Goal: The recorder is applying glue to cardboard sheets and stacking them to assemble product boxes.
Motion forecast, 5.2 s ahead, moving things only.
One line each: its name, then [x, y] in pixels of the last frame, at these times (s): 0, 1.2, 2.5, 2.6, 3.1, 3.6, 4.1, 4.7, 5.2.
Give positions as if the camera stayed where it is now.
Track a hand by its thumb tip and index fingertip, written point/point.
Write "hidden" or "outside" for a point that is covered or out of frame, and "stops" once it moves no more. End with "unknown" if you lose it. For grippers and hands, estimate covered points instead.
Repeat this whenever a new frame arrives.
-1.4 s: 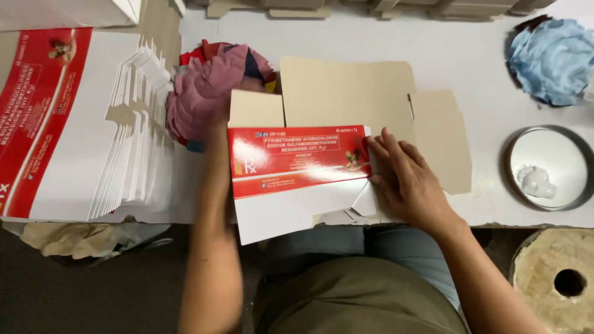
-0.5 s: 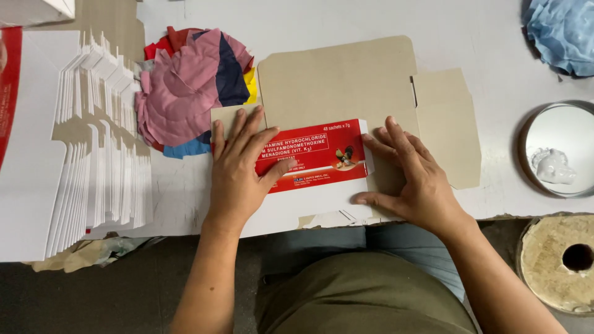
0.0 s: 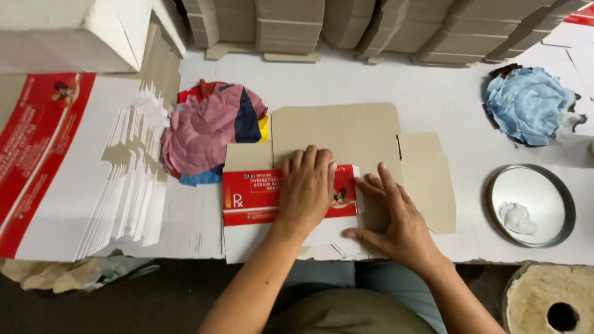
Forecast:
left hand: [338, 165]/[329, 155] [343, 172]/[336, 166] [344, 172]/[336, 166] [344, 171]/[336, 167] [348, 170]/[339, 164] [343, 170]/[335, 164] [340, 172]/[332, 161] [330, 180]/[323, 170] [298, 193]/[280, 165]
right hand: [346, 236]/[384, 162] [363, 227]/[360, 196] [353, 238]/[358, 197] [356, 250]/[361, 211] [360, 251]/[369, 213] [426, 219]/[447, 186] [428, 210]/[466, 166] [372, 199]/[364, 160] [347, 213]/[377, 151]

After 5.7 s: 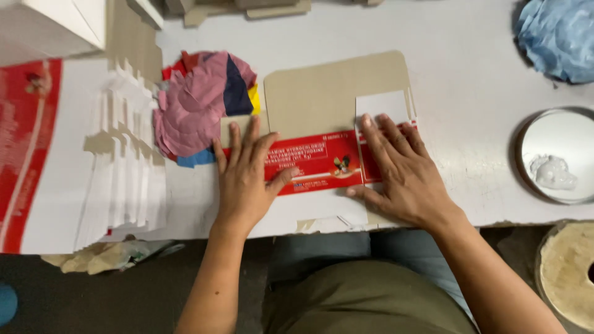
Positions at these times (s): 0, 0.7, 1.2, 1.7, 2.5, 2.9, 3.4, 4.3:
red and white flat carton: [318, 147] [322, 141] [321, 142] [322, 138] [326, 146] [329, 142] [328, 138] [336, 140]
pink multicolored cloth pad: [204, 106] [204, 106] [204, 106] [204, 106] [208, 96] [286, 145] [306, 200] [242, 59]
left hand: [297, 169]/[274, 134] [263, 143]/[248, 112] [276, 143]/[248, 105] [281, 147]/[256, 103] [253, 117]/[244, 82] [317, 134]/[328, 93] [357, 184]/[353, 158] [384, 167]/[376, 113]
right hand: [347, 197]/[372, 120] [343, 189]/[373, 114] [341, 195]/[374, 113] [341, 196]/[374, 110] [374, 160]/[378, 115] [375, 159]/[384, 114] [377, 154]/[386, 109] outside

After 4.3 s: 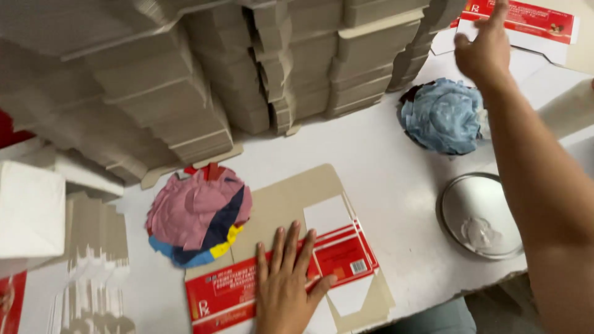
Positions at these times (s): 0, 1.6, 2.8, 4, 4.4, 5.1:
red and white flat carton: [283, 264] [197, 310] hidden hidden hidden hidden
red and white flat carton: [524, 26] [270, 297] [277, 274] stops
left hand: [333, 275]/[310, 230] [249, 277]/[278, 244] [250, 301]/[212, 272] [283, 254]/[275, 243] stops
right hand: [466, 50]/[505, 10] outside [315, 321]/[311, 238] [465, 268]/[485, 235] [475, 267]/[491, 237] [466, 271]/[483, 261]

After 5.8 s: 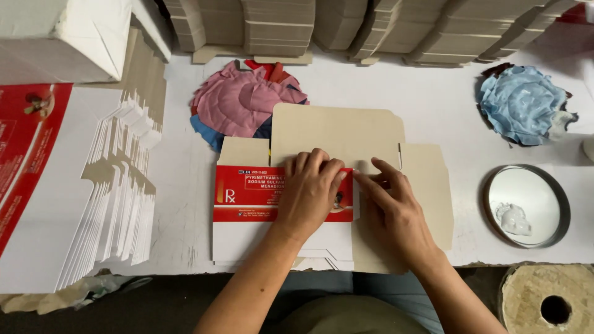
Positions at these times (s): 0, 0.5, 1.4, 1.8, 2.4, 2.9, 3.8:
red and white flat carton: [325, 187] [324, 186] [323, 191] [322, 190] [323, 189] [311, 187] [315, 180]
left hand: [345, 173]/[341, 165] [345, 173]/[341, 166] [343, 174]/[337, 169] [343, 174]/[338, 168] [340, 174]/[338, 163] [332, 176]/[330, 164] [311, 206]/[290, 167]
right hand: [370, 198]/[356, 172] [375, 218]/[357, 193] [378, 243]/[361, 222] [372, 202]/[354, 173] [450, 226]/[477, 192] [367, 205]/[369, 164] [333, 239]/[367, 159]

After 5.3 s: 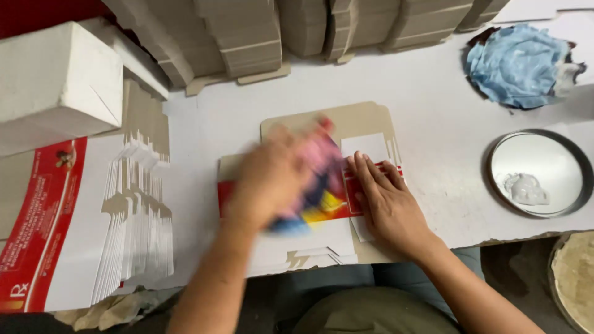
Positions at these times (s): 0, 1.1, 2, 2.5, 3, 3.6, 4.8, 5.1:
red and white flat carton: [314, 186] [321, 184] [314, 190] [310, 180] [224, 221] stops
red and white flat carton: [548, 7] [548, 7] outside outside [334, 217] [327, 190] [335, 200] [337, 198]
pink multicolored cloth pad: [297, 176] [219, 121] stops
left hand: [306, 157]/[307, 131] [366, 206]/[357, 160] [361, 216]/[351, 166] [357, 191]/[347, 146] [299, 166]/[288, 135] [264, 196]/[254, 169] [344, 172]/[340, 158] [344, 170]/[340, 169]
right hand: [362, 196]/[357, 159] [447, 107]/[486, 47] outside [516, 77]/outside [351, 221]/[354, 155] [339, 225]/[353, 158] [340, 239]/[359, 158] [361, 232]/[382, 170]

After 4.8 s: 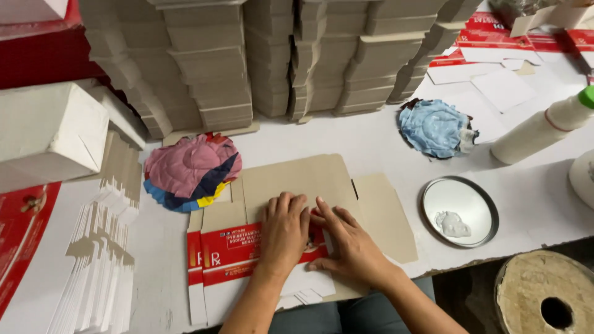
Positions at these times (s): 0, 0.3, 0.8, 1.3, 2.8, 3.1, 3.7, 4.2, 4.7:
red and white flat carton: [302, 234] [304, 232] [298, 232] [311, 233] [296, 232] [294, 231] [297, 231] [300, 232] [283, 234]
left hand: [308, 210]/[305, 198] [309, 208]/[305, 208] [312, 207]/[304, 207] [318, 212]/[309, 212] [311, 212]/[308, 212] [310, 214]/[308, 214] [313, 215]/[308, 214] [311, 214]/[308, 211] [306, 214]/[302, 204]
right hand: [308, 272]/[320, 196] [327, 265]/[340, 205] [465, 258]/[508, 229] [457, 260]/[474, 231] [340, 232]/[325, 213] [338, 233]/[320, 213] [362, 281]/[334, 257] [410, 246]/[414, 216] [344, 232]/[342, 200]

